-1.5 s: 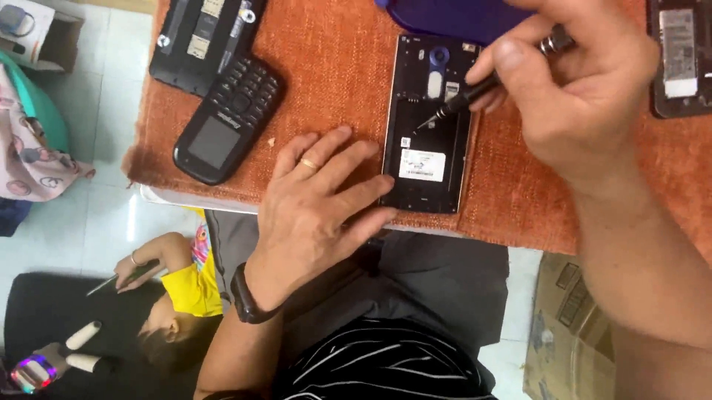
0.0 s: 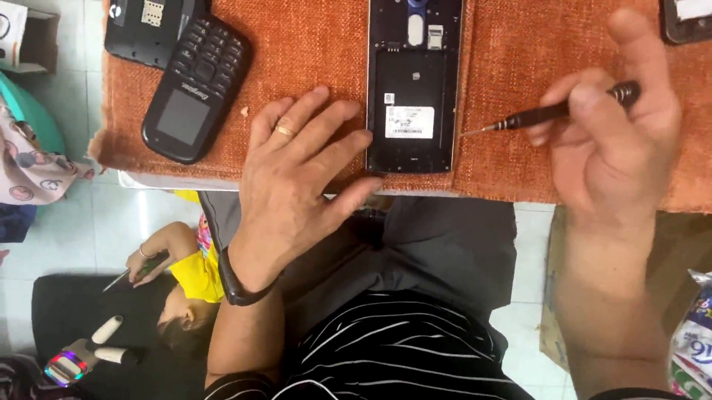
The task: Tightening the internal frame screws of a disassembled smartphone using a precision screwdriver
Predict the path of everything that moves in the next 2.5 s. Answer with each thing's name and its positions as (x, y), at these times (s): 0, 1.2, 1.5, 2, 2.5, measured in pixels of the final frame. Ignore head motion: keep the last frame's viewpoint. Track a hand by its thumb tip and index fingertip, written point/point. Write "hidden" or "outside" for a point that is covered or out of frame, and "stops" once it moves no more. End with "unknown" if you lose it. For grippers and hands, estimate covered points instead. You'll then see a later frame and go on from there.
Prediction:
black precision screwdriver: (551, 112) (534, 144) (535, 147) (528, 145) (488, 162)
right hand: (576, 88)/(616, 15) (548, 122)/(591, 56) (549, 125)/(585, 74) (519, 131)/(529, 67) (481, 155)/(455, 130)

